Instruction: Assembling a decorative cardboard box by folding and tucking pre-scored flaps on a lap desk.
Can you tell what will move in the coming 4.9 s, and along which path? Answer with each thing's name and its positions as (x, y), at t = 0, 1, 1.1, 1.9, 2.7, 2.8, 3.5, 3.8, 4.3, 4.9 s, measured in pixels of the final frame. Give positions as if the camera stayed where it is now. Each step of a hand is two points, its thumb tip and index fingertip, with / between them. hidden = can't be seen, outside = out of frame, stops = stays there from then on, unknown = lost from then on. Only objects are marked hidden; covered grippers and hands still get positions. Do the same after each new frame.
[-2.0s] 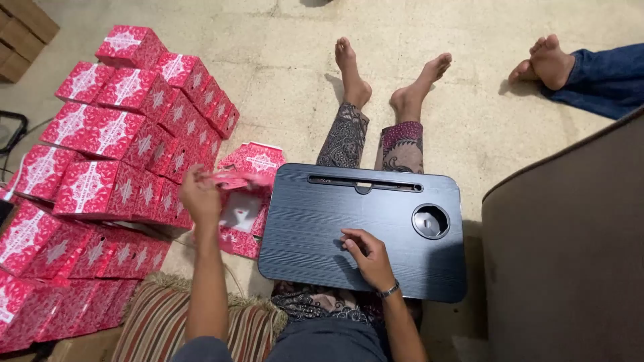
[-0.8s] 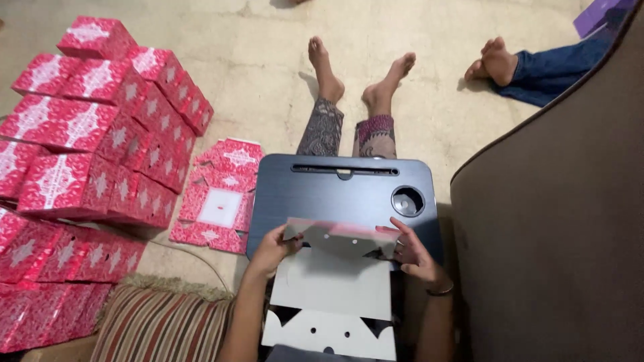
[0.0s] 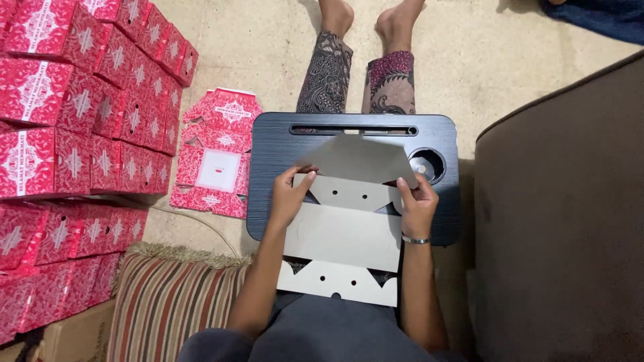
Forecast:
pink patterned cardboard box blank: (344, 219) (340, 232) (345, 230) (344, 229) (345, 230) (345, 231) (342, 228) (345, 229) (344, 230) (343, 221)
left hand: (315, 172)/(314, 166) (341, 213)/(345, 182) (345, 208)/(343, 179) (327, 208)/(336, 167) (340, 199)/(326, 170) (338, 197)/(321, 169) (332, 198)/(324, 168) (321, 200)/(321, 168) (336, 198)/(322, 167) (344, 239)/(345, 187)
right hand: (398, 179)/(403, 172) (401, 212)/(370, 199) (390, 227)/(366, 197) (327, 210)/(328, 182) (360, 200)/(367, 176) (360, 203)/(369, 176) (326, 203)/(332, 177) (317, 204)/(323, 170) (354, 200)/(377, 165) (330, 270)/(321, 247)

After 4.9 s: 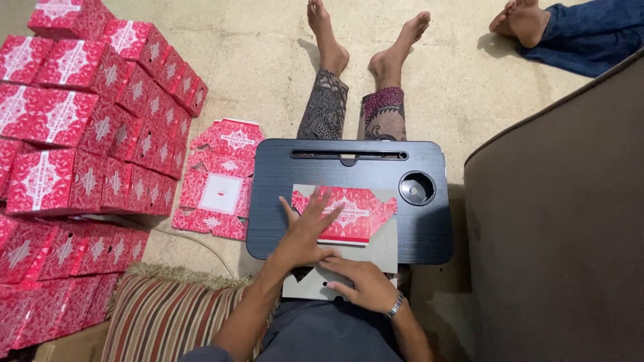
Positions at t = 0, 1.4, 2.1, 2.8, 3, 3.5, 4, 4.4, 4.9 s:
pink patterned cardboard box blank: (342, 237) (351, 201) (343, 212) (348, 218) (348, 218) (349, 217) (345, 219) (345, 219) (338, 206)
left hand: (343, 256)/(345, 204) (346, 223)/(344, 214) (347, 254)/(341, 247) (323, 208)/(321, 185) (322, 203)/(320, 180) (323, 200)/(322, 178) (323, 203)/(322, 181) (308, 209)/(313, 193) (302, 151)/(302, 150)
right hand: (330, 285)/(321, 263) (333, 246)/(335, 240) (347, 208)/(340, 202) (325, 213)/(324, 193) (325, 205)/(326, 183) (327, 198)/(328, 180) (363, 198)/(367, 179) (387, 211)/(381, 184) (396, 197)/(396, 176)

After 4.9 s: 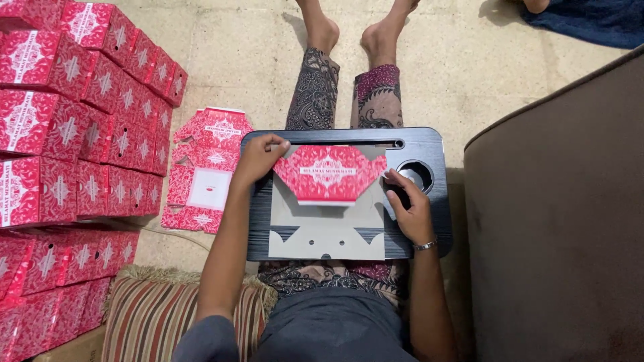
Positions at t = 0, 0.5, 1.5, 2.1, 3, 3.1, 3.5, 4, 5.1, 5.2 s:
pink patterned cardboard box blank: (328, 203) (328, 199) (327, 193) (328, 191) (329, 197) (330, 186) (331, 182) (332, 175) stops
left hand: (288, 146)/(288, 144) (322, 244)/(329, 230) (328, 230)/(336, 220) (328, 228)/(332, 222) (334, 246)/(339, 235) (333, 245)/(339, 235) (334, 241)/(338, 235) (333, 233)/(330, 230) (318, 235)/(310, 206) (318, 234)/(310, 206)
right hand: (390, 192)/(389, 169) (387, 190)/(384, 174) (389, 191)/(382, 179) (387, 191)/(382, 179) (351, 189)/(348, 171) (346, 185)/(348, 161) (344, 191)/(345, 166) (336, 233)/(339, 233) (372, 231)/(376, 234) (369, 233)/(371, 235)

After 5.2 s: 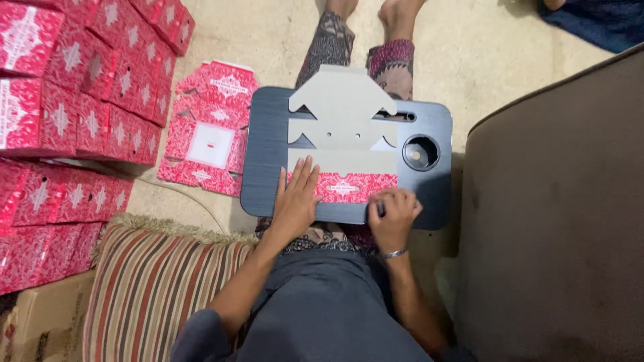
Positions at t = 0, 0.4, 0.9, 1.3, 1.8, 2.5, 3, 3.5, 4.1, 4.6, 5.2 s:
pink patterned cardboard box blank: (342, 139) (343, 136) (342, 136) (337, 139) (326, 137) (327, 135) (332, 134) (330, 133) (329, 133) (332, 142) (328, 143)
left hand: (324, 195)/(319, 167) (325, 193)/(322, 167) (336, 193)/(316, 175) (312, 202)/(312, 211) (319, 204)/(319, 195) (338, 182)/(345, 162) (350, 191)/(356, 174) (349, 190)/(355, 172) (348, 191)/(350, 169) (355, 204)/(356, 184) (342, 212)/(342, 184)
right hand: (373, 200)/(376, 202) (330, 201)/(331, 201) (361, 198)/(365, 203) (377, 203)/(371, 207) (363, 189)/(369, 190) (335, 210)/(341, 187) (337, 224)/(347, 194) (333, 238)/(351, 206) (329, 207)/(353, 177) (360, 196)/(403, 166) (340, 204)/(358, 172)

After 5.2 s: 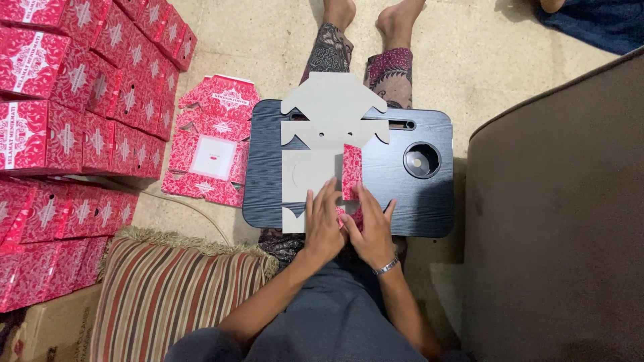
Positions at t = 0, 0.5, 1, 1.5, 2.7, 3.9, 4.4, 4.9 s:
pink patterned cardboard box blank: (327, 154) (328, 154) (328, 154) (328, 154) (327, 154) (323, 196) stops
left hand: (343, 222)/(343, 194) (340, 224)/(351, 173) (342, 222)/(349, 175) (346, 225)/(346, 181) (344, 219)/(355, 208) (361, 223)/(351, 182) (363, 225)/(347, 178) (339, 222)/(348, 178)
right hand: (340, 215)/(358, 182) (340, 219)/(348, 195) (345, 213)/(357, 192) (341, 179)/(354, 161) (352, 196)/(347, 171) (372, 206)/(386, 180) (367, 206)/(392, 170) (334, 215)/(341, 189)

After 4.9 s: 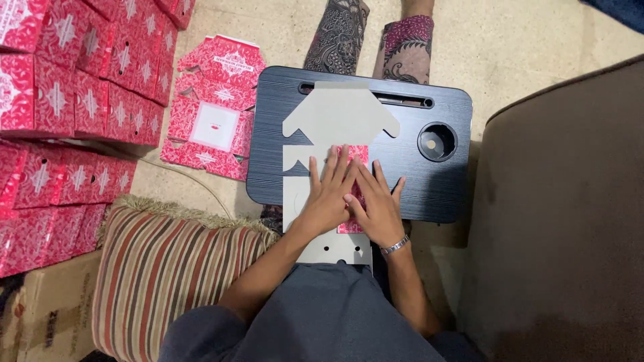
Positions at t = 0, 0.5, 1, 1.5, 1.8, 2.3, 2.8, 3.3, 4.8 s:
pink patterned cardboard box blank: (330, 176) (328, 174) (327, 174) (334, 182) (332, 180) (334, 179) (331, 185) (332, 190) (337, 168)
left hand: (346, 202)/(359, 157) (343, 204)/(357, 161) (360, 206)/(357, 159) (372, 216)/(362, 171) (360, 196)/(363, 170) (355, 190)/(369, 133) (355, 196)/(369, 136) (355, 201)/(370, 145) (372, 173)/(368, 111)
right hand: (343, 196)/(351, 168) (346, 202)/(361, 173) (348, 173)/(366, 147) (372, 154)/(413, 125) (376, 148)/(410, 119) (357, 159)/(366, 135) (355, 180)/(368, 153) (359, 169)/(372, 148) (347, 206)/(363, 176)

